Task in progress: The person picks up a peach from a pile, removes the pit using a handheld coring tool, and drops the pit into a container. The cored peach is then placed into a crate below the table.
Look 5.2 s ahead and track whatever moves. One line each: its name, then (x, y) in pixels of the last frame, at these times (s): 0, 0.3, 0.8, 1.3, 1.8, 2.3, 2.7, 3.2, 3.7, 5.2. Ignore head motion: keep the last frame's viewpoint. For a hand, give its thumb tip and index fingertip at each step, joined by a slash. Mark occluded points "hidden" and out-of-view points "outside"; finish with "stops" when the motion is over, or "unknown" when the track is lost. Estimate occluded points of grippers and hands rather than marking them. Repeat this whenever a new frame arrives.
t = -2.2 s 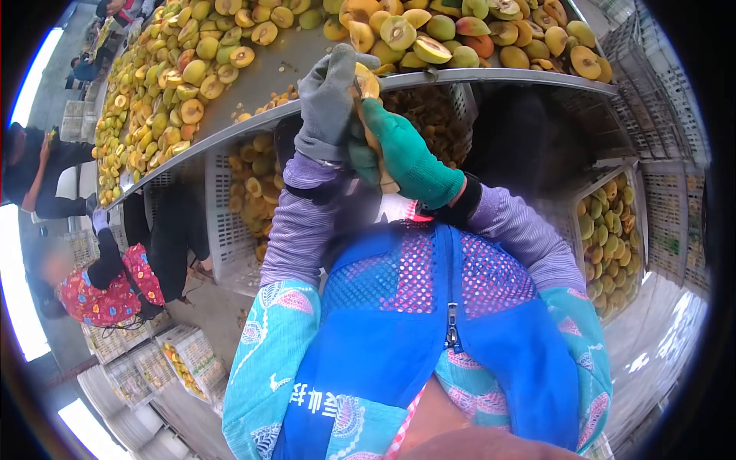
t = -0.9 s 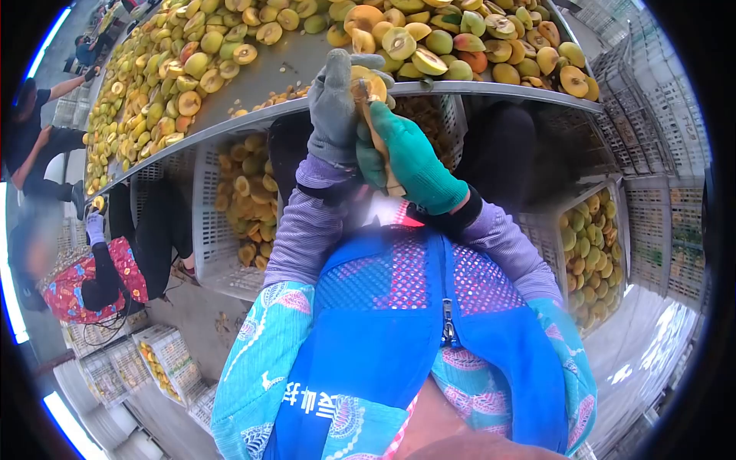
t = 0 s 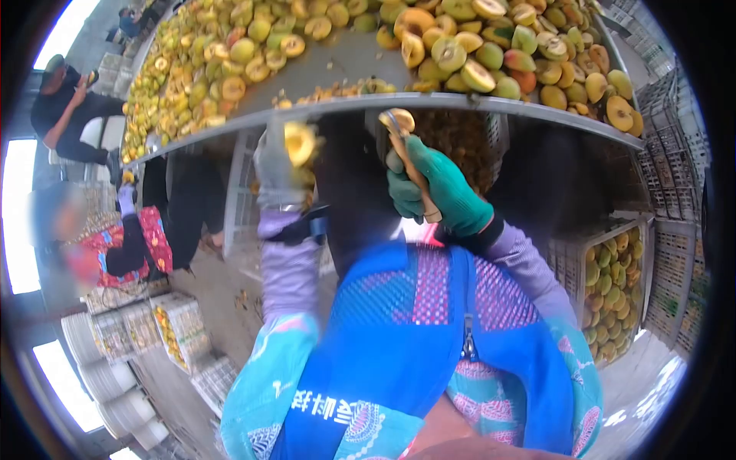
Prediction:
wooden-handled coring tool: (412, 170) (440, 161) (412, 105) (415, 113) (415, 118) (418, 118) (418, 155) (404, 158) (377, 175) (430, 169)
orange-yellow peach half: hidden hidden (377, 63) (406, 90) (415, 93) (417, 93) (408, 98) (413, 102) (379, 118) hidden
left hand: (300, 123)/(300, 119) (390, 53)/(392, 34) (374, 58)/(379, 52) (399, 71)/(407, 65) (395, 60)/(413, 68) (396, 61)/(414, 64) (394, 64)/(415, 69) (389, 70)/(420, 81) (351, 89)/(384, 90) (254, 178)/(247, 177)
right hand: (410, 136)/(397, 165) (441, 129)/(428, 149) (407, 100)/(409, 112) (406, 113)/(410, 123) (405, 116)/(401, 129) (411, 117)/(407, 124) (409, 115)/(397, 142) (405, 116)/(386, 143) (372, 134)/(357, 165) (419, 132)/(414, 153)

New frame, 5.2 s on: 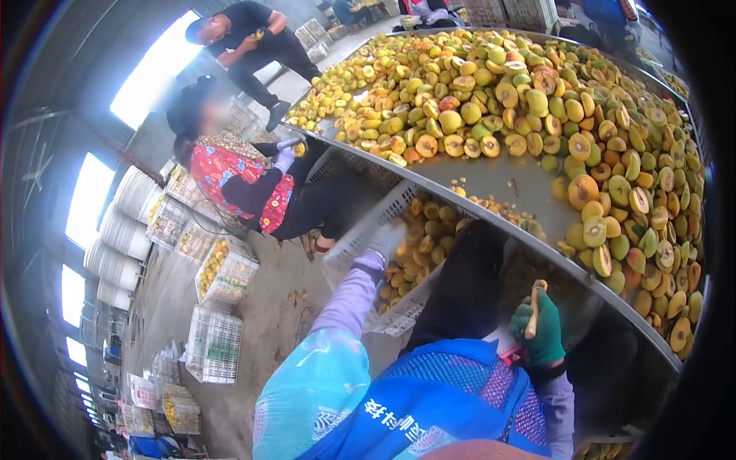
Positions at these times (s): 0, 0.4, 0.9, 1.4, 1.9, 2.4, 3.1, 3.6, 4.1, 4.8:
wooden-handled coring tool: (534, 313) (573, 255) (581, 252) (544, 299) (545, 298) (546, 294) (521, 306) (522, 307) (519, 301) (564, 310)
large orange peach half: (583, 191) (588, 191) (594, 191) (524, 183) (527, 262) (533, 270) (539, 266) (546, 267) (501, 233) hidden
left hand: (405, 229)/(398, 223) (500, 171)/(494, 168) (584, 201)/(592, 178) (524, 175)/(533, 176) (530, 259)/(546, 253) (531, 252)/(542, 255) (538, 242)/(546, 243) (547, 240)/(554, 245) (493, 212)/(507, 222) (555, 189)/(555, 176)
right hand: (544, 282)/(532, 295) (577, 225)/(569, 230) (590, 228)/(577, 238) (548, 274)/(538, 287) (544, 284)/(540, 296) (541, 294)/(545, 300) (528, 284)/(517, 297) (537, 278)/(517, 289) (535, 274)/(513, 292) (580, 286)/(562, 294)

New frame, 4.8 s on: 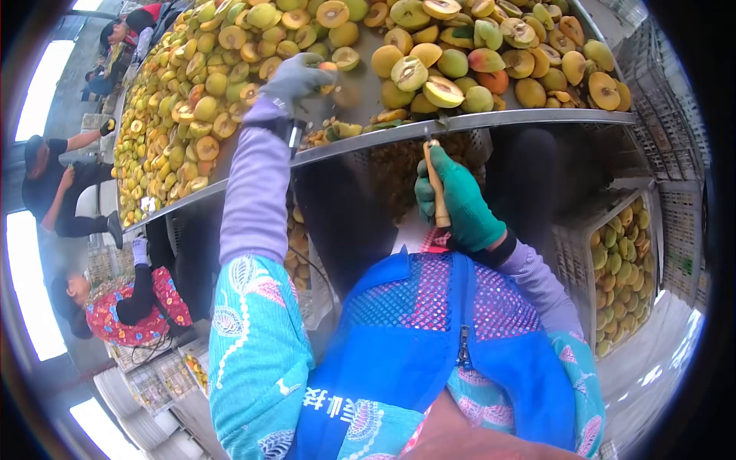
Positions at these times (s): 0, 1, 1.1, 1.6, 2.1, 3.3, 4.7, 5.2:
wooden-handled coring tool: (436, 184) (371, 170) (372, 172) (384, 220) (411, 212) (374, 159) (403, 220) (402, 225)
blushed peach half: (325, 76) (362, 147) (364, 148) (372, 156) (275, 204) hidden hidden hidden
small green-yellow peach half: (345, 58) (345, 58) (345, 58) (345, 58) (345, 58) (357, 138) (391, 154) (401, 164)
left hand: (329, 75)/(324, 62) (328, 118)/(366, 116) (332, 117)/(369, 118) (353, 121)/(386, 131) (270, 180)/(278, 179) (319, 116)/(356, 105) (370, 123)/(404, 135) (395, 126)/(423, 153)
right hand: (432, 146)/(420, 170) (363, 174)/(367, 180) (363, 178)/(364, 186) (369, 185)/(362, 207) (399, 178)/(395, 206) (364, 166)/(373, 166) (394, 176)/(381, 204) (398, 184)/(385, 212)

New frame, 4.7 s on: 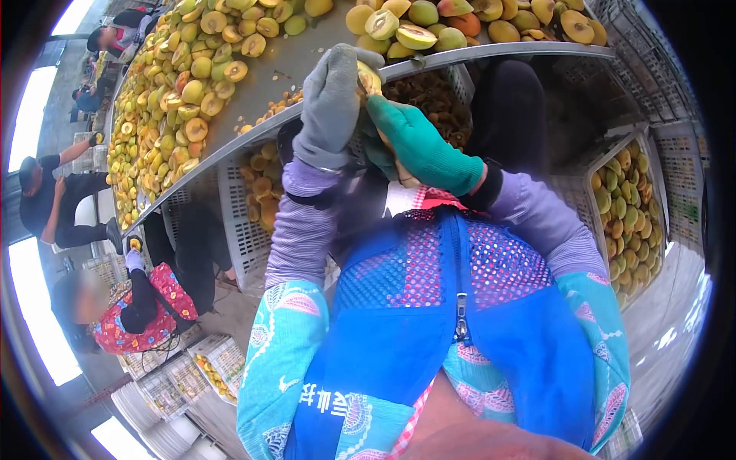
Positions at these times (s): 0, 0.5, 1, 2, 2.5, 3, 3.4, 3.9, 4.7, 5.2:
wooden-handled coring tool: (388, 144) (386, 148) (393, 139) (381, 128) (371, 143) (341, 166) (335, 175) (394, 132) (401, 100) (354, 64)
small green-yellow peach half: (367, 80) (377, 88) (376, 83) (374, 82) (371, 82) (323, 116) (310, 125) hidden hidden hidden
yellow peach half: (360, 20) (360, 20) (360, 20) (360, 20) (360, 20) (360, 20) (360, 20) (360, 20) (308, 41) (333, 57)
left hand: (341, 49)/(377, 61) (365, 49)/(398, 74) (346, 48)/(378, 59) (361, 48)/(387, 77) (360, 61)/(383, 74) (286, 92)/(316, 91) (273, 117)/(287, 111) (272, 86)/(267, 83) (268, 28)/(308, 14) (320, 46)/(326, 34)
right hand: (371, 99)/(363, 130) (376, 105)/(367, 137) (380, 96)/(371, 125) (371, 91)/(367, 123) (361, 95)/(351, 127) (320, 130)/(313, 164) (307, 140)/(304, 178) (378, 102)/(380, 125) (385, 68)/(384, 91) (345, 74)/(362, 73)

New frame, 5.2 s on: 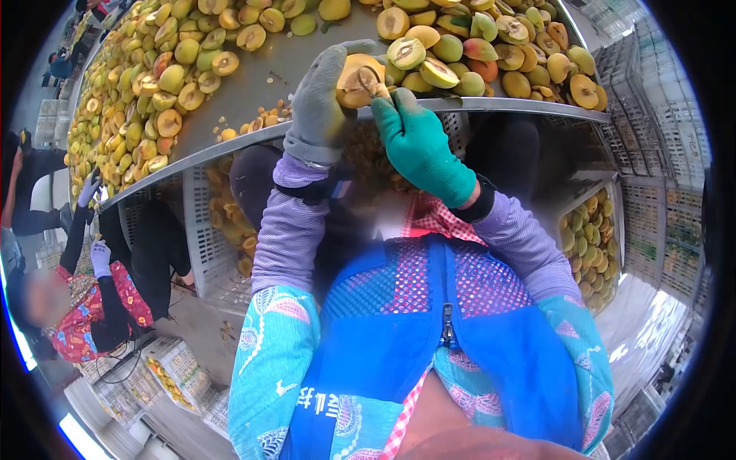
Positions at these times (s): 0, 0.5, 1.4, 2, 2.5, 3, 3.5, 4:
wooden-handled coring tool: (384, 97) (374, 102) (371, 158) (394, 195) (407, 196) (444, 145) (390, 126) (397, 170)
yellow peach half: (360, 80) (363, 83) (371, 94) (370, 121) hidden hidden hidden hidden
green peach half: (406, 53) (406, 53) (406, 53) (406, 53) (406, 53) (393, 64) (377, 107) (392, 113)
left hand: (349, 65)/(355, 51) (342, 51)/(362, 53) (346, 56)/(376, 67) (341, 80)/(377, 88) (244, 162)/(240, 160) (382, 67)/(389, 44) (372, 83)/(377, 75) (370, 75)/(395, 83)
right hand: (374, 106)/(389, 107) (363, 113)/(373, 112) (364, 111)/(351, 146) (383, 146)/(375, 186) (391, 158)/(387, 185) (443, 109)/(428, 126) (387, 133)/(390, 138) (390, 139)/(378, 164)

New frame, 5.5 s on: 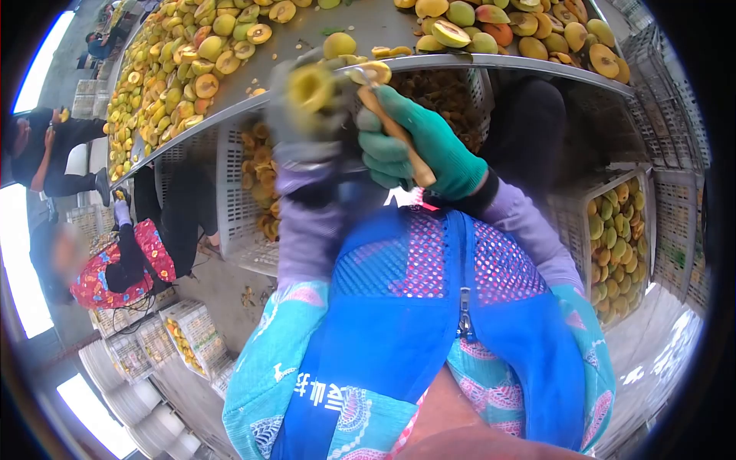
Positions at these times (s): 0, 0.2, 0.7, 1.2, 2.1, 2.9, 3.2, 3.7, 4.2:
wooden-handled coring tool: (396, 133) (413, 146) (397, 74) (380, 75) (388, 128) (433, 43) (395, 70) (393, 81) (397, 118)
yellow-green peach half: (339, 47) (339, 47) (333, 29) (371, 55) (271, 113) hidden hidden hidden hidden
orange peach half: outside outside outside outside outside (385, 13) (381, 54) (386, 57) (391, 58)
left hand: (302, 63)/(321, 60) (275, 81)/(267, 90) (323, 25)/(343, 19) (365, 34)/(370, 29) (259, 94)/(275, 96) (391, 13)/(383, 3) (372, 36)/(381, 34) (359, 27)/(383, 30) (370, 27)/(390, 33)
right hand: (388, 89)/(378, 121) (401, 109)/(396, 131) (391, 72)/(389, 85) (371, 76)/(375, 85) (387, 95)/(381, 125) (425, 43)/(428, 52) (392, 73)/(397, 74) (388, 78)/(378, 92) (388, 80)/(378, 102)

